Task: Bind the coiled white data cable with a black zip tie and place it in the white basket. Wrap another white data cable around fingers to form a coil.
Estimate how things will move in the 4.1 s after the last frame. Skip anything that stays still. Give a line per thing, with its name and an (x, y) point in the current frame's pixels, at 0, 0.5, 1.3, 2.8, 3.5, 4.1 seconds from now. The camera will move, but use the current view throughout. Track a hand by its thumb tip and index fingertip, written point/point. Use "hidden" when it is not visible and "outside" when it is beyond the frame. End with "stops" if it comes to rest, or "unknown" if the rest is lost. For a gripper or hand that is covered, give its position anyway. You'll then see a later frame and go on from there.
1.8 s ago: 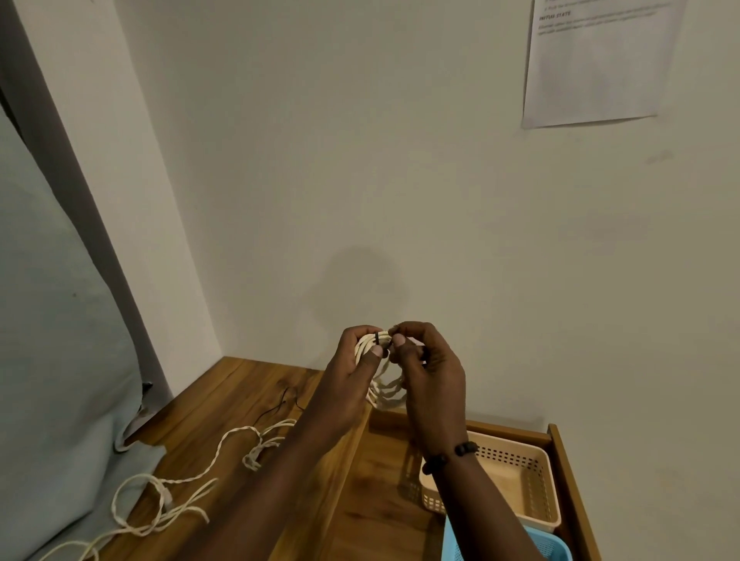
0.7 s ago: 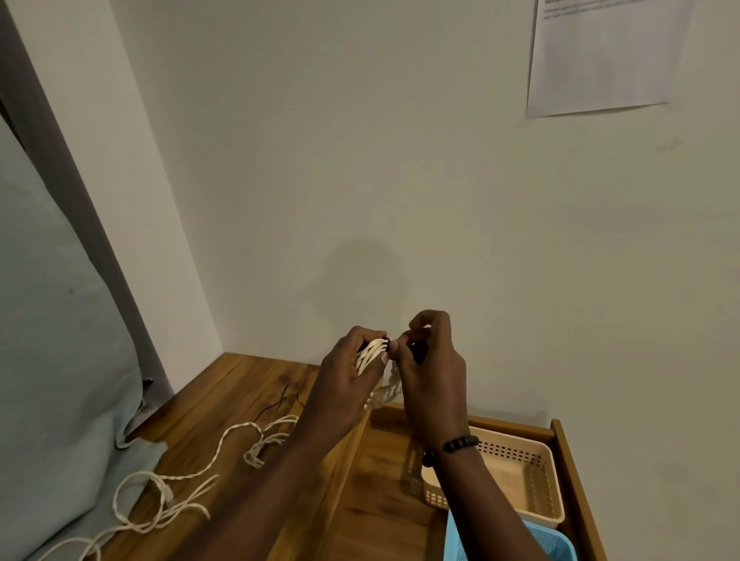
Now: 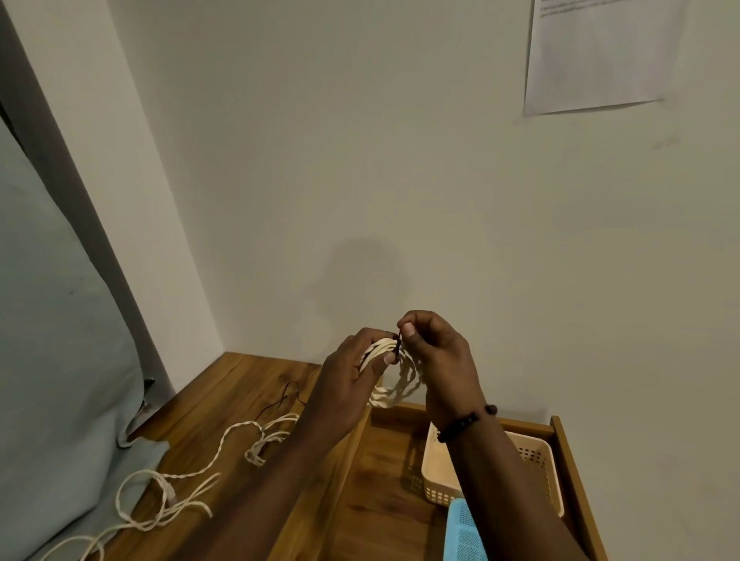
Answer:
coiled white data cable with black zip tie: (391, 370) (403, 420) outside outside hidden hidden
white data cable: (158, 515) (158, 515) (158, 515) (158, 515) (220, 553) (255, 474)
left hand: (390, 351)/(394, 335) (390, 388)/(397, 389) outside (341, 556)/outside (161, 517)/(174, 516) (214, 442)/(229, 436)
right hand: (405, 326)/(397, 325) (415, 388)/(412, 380) outside outside/(368, 556) (225, 477)/(224, 485) (270, 471)/(262, 482)

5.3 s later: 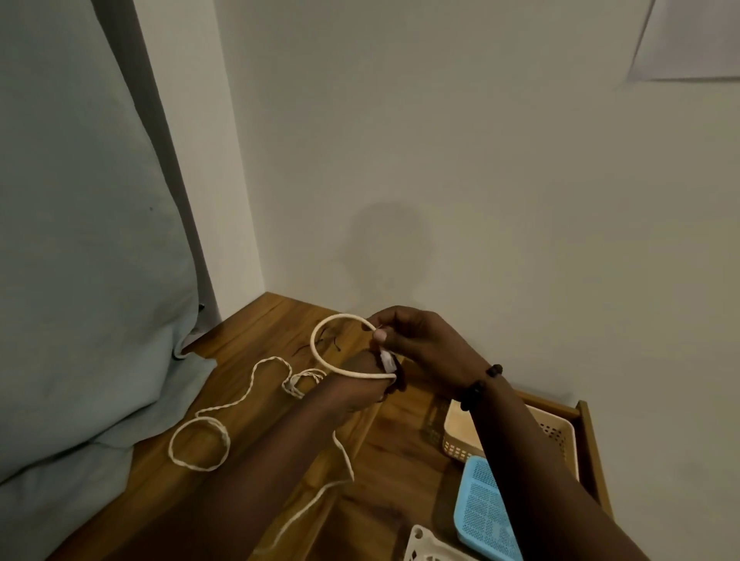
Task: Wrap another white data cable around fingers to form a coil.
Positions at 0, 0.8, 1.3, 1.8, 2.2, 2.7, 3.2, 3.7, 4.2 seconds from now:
white data cable: (347, 372) (438, 300) (389, 374) (451, 300) (389, 306) (462, 323) (398, 276) (463, 329) (452, 309)
left hand: (394, 368)/(400, 381) (392, 287)/(393, 306) (435, 267)/(452, 285) (482, 290)/(475, 352) (430, 234)/(426, 268) (494, 246)/(499, 319) (445, 204)/(450, 273) (513, 339)/(465, 362) (507, 273)/(474, 316)
right hand: (379, 326)/(366, 327) (476, 306)/(445, 333) (401, 391)/(420, 417) (469, 264)/(475, 271) (436, 337)/(434, 370) (440, 284)/(440, 301) (424, 334)/(428, 336) (472, 325)/(462, 314) (516, 276)/(524, 289)

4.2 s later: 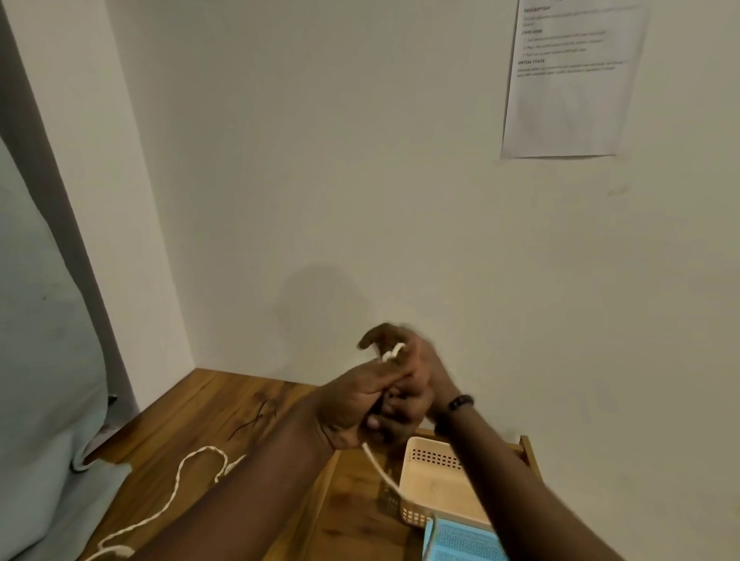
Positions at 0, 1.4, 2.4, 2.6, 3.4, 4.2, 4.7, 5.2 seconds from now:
white data cable: (391, 364) (368, 383) (370, 365) (417, 374) (387, 345) (395, 371) (392, 343) (392, 332)
left hand: (420, 341)/(398, 386) (402, 357)/(393, 413) (394, 346)/(400, 399) (448, 368)/(415, 416) (389, 312)/(378, 358) (396, 328)/(418, 343) (376, 307)/(424, 308) (363, 276)/(393, 301)
right hand: (438, 332)/(447, 344) (403, 388)/(404, 377) (402, 361)/(394, 346) (426, 329)/(395, 334) (411, 338)/(361, 369) (399, 365)/(371, 357) (392, 338)/(371, 339) (397, 320)/(369, 329)

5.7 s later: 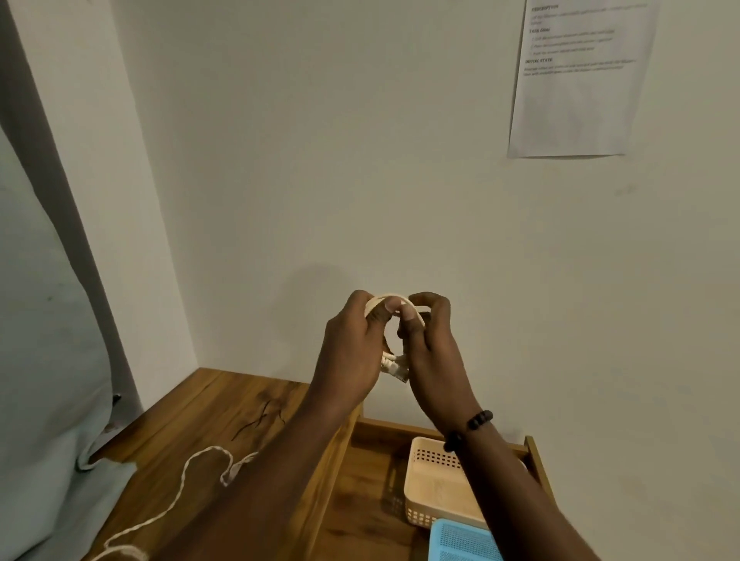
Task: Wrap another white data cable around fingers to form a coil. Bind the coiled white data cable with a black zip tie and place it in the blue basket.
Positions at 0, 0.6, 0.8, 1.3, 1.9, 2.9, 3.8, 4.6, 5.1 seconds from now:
white data cable: (394, 334) (316, 387) (279, 422) (241, 450) (237, 440) (261, 421) (299, 382) (304, 393) (298, 384)
black zip tie: (273, 405) (273, 405) (273, 405) (273, 405) (271, 399) (261, 409) (311, 385) (298, 395) (308, 388)
left hand: (391, 297)/(385, 301) (295, 353)/(315, 373) (252, 391)/(265, 397) (222, 424)/(224, 434) (224, 417)/(228, 426) (251, 393)/(263, 391) (283, 372)/(294, 373) (288, 377)/(291, 371) (284, 366)/(285, 358)
right hand: (408, 308)/(407, 299) (330, 366)/(315, 360) (313, 389)/(297, 396) (301, 417)/(299, 417) (286, 403)/(290, 408) (271, 387)/(265, 396) (304, 393)/(305, 392) (310, 400)/(299, 421) (335, 388)/(327, 401)

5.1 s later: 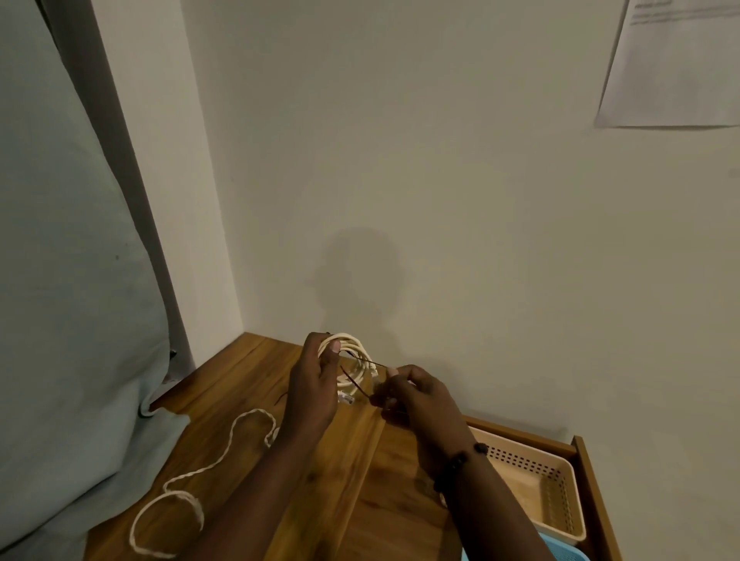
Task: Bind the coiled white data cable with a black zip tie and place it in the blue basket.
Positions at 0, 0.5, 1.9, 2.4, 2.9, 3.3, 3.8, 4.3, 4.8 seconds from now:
white data cable: (348, 362) (354, 361) (389, 347) (395, 351) (395, 350) (397, 353) (395, 361) (406, 367) (380, 376)
black zip tie: (361, 368) (367, 339) (414, 362) (416, 369) (415, 371) (413, 380) (411, 374) (423, 326) (399, 347)
left hand: (335, 343)/(336, 334) (347, 349)/(350, 335) (384, 338)/(392, 319) (386, 353)/(393, 327) (387, 358)/(396, 325) (384, 358)/(400, 329) (380, 355)/(399, 338) (401, 360)/(414, 342) (373, 365)/(387, 354)
right hand: (388, 370)/(378, 383) (411, 313)/(392, 304) (420, 309)/(413, 310) (419, 315)/(416, 324) (418, 317)/(414, 328) (414, 324)/(411, 331) (410, 333)/(394, 319) (449, 275)/(444, 274) (482, 244)/(476, 243)

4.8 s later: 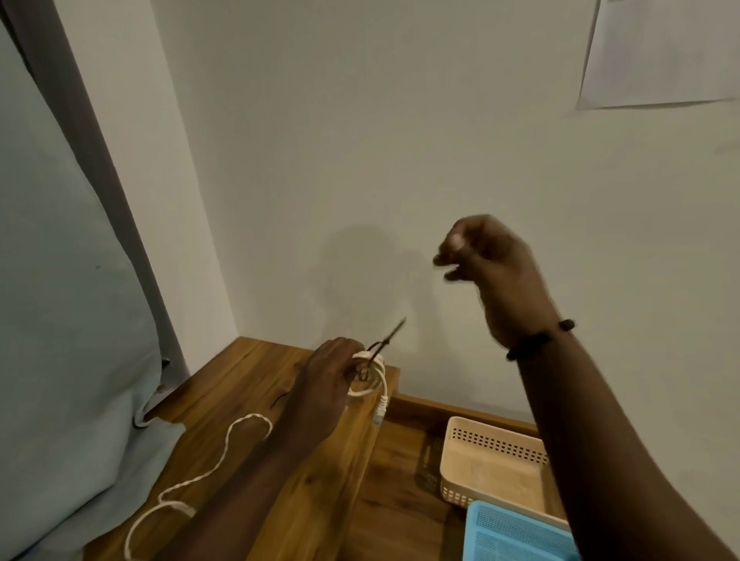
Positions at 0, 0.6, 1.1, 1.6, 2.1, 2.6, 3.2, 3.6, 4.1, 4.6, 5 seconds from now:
white data cable: (367, 375) (372, 365) (363, 357) (365, 361) (371, 366) (403, 411) (413, 399) (414, 407) (458, 425) (408, 377) (390, 371)
black zip tie: (384, 344) (377, 345) (388, 340) (372, 353) (381, 337) (430, 343) (441, 342) (443, 335) (456, 373) (404, 350) (392, 350)
left hand: (358, 363)/(372, 352) (361, 352)/(367, 337) (356, 337)/(354, 333) (363, 357)/(359, 341) (356, 339)/(375, 323) (421, 359)/(429, 339) (428, 355)/(441, 338) (424, 361)/(426, 363) (463, 404)/(460, 383) (412, 356)/(406, 342) (399, 358)/(391, 340)
right hand: (460, 235)/(454, 233) (384, 323)/(375, 318) (416, 325)/(398, 314) (391, 359)/(379, 355) (414, 325)/(401, 333) (450, 277)/(442, 285) (449, 269)/(440, 279) (487, 275)/(494, 270) (478, 324)/(480, 320) (449, 368)/(440, 371) (398, 377)/(383, 379)

